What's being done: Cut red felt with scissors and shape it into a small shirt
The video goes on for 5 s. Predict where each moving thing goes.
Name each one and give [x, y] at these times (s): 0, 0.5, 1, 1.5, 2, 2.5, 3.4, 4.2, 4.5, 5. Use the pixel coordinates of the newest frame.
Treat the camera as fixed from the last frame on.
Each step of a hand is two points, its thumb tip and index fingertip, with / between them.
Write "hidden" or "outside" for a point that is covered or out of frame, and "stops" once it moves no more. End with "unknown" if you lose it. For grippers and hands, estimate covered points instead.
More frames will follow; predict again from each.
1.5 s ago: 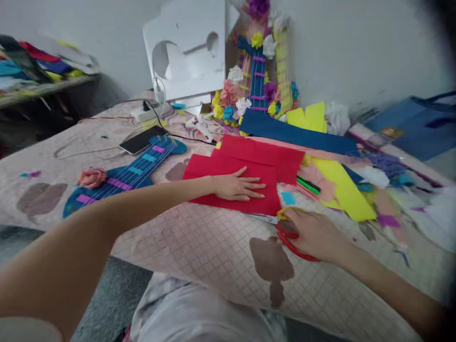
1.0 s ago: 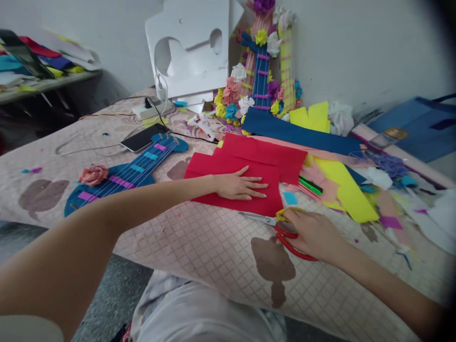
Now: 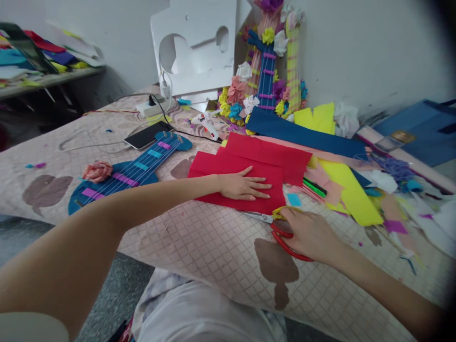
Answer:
red and yellow handled scissors: [277, 223] [270, 223] [263, 219] [264, 221] [256, 217] [256, 218] [252, 218] [246, 218] [241, 215] [238, 215]
left hand: [255, 200]/[272, 200] [255, 200]/[272, 200] [255, 200]/[271, 198] [254, 197]/[273, 195] [233, 197]/[251, 195] [233, 195]/[250, 193] [226, 192]/[243, 189] [221, 191]/[239, 188] [221, 191]/[238, 188] unknown
right hand: [276, 230]/[279, 221] [267, 232]/[273, 222] [260, 229]/[266, 216] [259, 232]/[265, 218] [256, 222]/[259, 214] [257, 223]/[260, 216] [251, 225]/[257, 217] [248, 222]/[253, 217] [243, 220]/[249, 215] [240, 220]/[246, 214]

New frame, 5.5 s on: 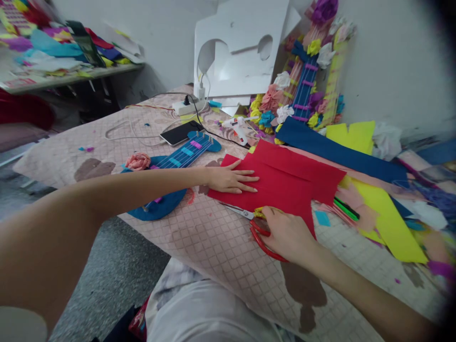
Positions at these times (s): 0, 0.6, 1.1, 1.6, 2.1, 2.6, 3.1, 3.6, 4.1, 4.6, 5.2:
red and yellow handled scissors: [256, 219] [255, 219] [247, 214] [244, 212] [239, 215] [280, 245] [318, 201] [316, 196] [339, 155] [340, 155] [288, 199]
narrower red felt piece: [299, 164] [299, 164] [299, 164] [299, 164] [299, 164] [299, 164] [299, 164] [299, 164] [300, 162] [295, 162] [309, 162]
left hand: [241, 193]/[259, 192] [241, 191]/[258, 189] [236, 190]/[252, 189] [235, 190]/[253, 189] [236, 190]/[253, 189] [250, 190]/[252, 186] [248, 188]/[246, 187] [244, 179]/[243, 177] [271, 141]/[274, 139] [271, 195]/[271, 189] [251, 212]/[250, 213]
right hand: [257, 225]/[265, 221] [256, 226]/[263, 220] [249, 221]/[256, 215] [244, 217]/[253, 212] [241, 222]/[248, 214] [283, 249]/[283, 241] [312, 207]/[315, 200] [314, 204]/[313, 197] [338, 164]/[341, 156] [336, 162]/[341, 157] [297, 203]/[290, 196]

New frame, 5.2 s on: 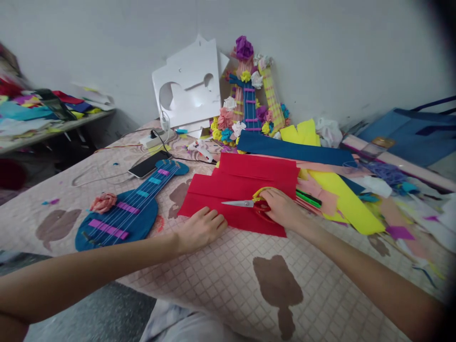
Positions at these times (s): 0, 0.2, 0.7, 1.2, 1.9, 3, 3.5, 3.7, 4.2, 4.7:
red and yellow handled scissors: [255, 203] [255, 201] [266, 169] [271, 169] [302, 205] [305, 207] [316, 214] [319, 219] [331, 240] [318, 242]
large red felt sheet: [233, 203] [233, 203] [234, 208] [234, 222] [236, 203] stops
left hand: [219, 225]/[220, 226] [219, 226]/[219, 227] [222, 250]/[222, 251] [218, 262]/[222, 266] [224, 204]/[228, 202] [241, 262]/[257, 229] [246, 226]/[252, 212] [263, 211]/[258, 199] [259, 215]/[256, 210] [260, 207]/[259, 200]
right hand: [264, 205]/[256, 201] [264, 203]/[258, 198] [264, 177]/[265, 173] [269, 178]/[271, 173] [293, 219]/[298, 215] [300, 215]/[301, 211] [310, 227]/[314, 219] [315, 231]/[316, 221] [332, 249]/[330, 236] [323, 250]/[320, 236]

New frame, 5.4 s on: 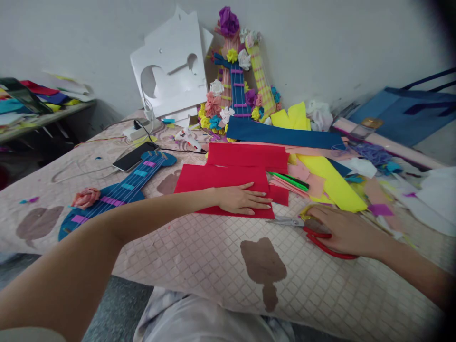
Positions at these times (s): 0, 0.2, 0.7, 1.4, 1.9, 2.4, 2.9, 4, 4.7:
red and yellow handled scissors: [305, 224] [305, 224] [306, 226] [303, 225] [305, 229] [301, 227] [298, 225] [293, 226] [285, 224]
left hand: [254, 215]/[273, 212] [256, 214]/[275, 210] [255, 214]/[273, 210] [254, 214]/[274, 211] [255, 214]/[273, 212] [256, 213]/[273, 210] [256, 213]/[274, 209] [256, 213]/[274, 210] [247, 209]/[264, 205]

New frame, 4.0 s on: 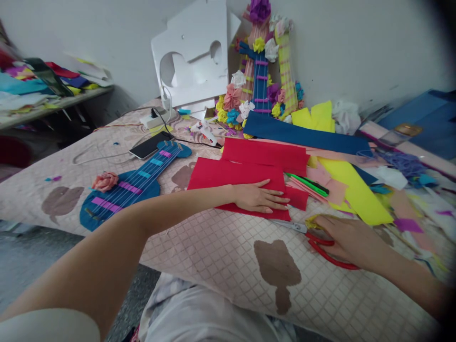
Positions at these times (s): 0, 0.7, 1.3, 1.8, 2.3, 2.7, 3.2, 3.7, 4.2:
red and yellow handled scissors: [309, 231] [300, 228] [300, 229] [293, 227] [292, 227] [287, 226] [286, 227] [281, 227] [275, 223]
left hand: [272, 213]/[291, 213] [263, 208]/[281, 206] stops
right hand: [317, 236]/[315, 229] [306, 234]/[305, 226] [305, 236]/[304, 227] [298, 233]/[297, 226] [296, 232]/[294, 223] [289, 233]/[289, 222] [285, 240]/[287, 223] [282, 237]/[285, 224] [276, 230]/[276, 221]

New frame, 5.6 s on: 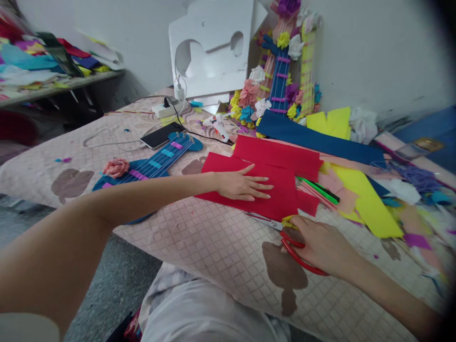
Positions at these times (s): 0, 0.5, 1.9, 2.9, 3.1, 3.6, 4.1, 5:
red and yellow handled scissors: [284, 229] [274, 223] [267, 220] [261, 218] [257, 216] [260, 218] [254, 217] [247, 214]
left hand: [254, 201]/[275, 201] [243, 199]/[261, 197] [243, 199]/[260, 197] [233, 193]/[251, 191] stops
right hand: [284, 242]/[288, 229] [273, 233]/[276, 221] [266, 228]/[271, 217] [261, 223]/[265, 216] [258, 221]/[264, 214] [261, 224]/[267, 217] [256, 224]/[261, 216] [250, 221]/[255, 214]

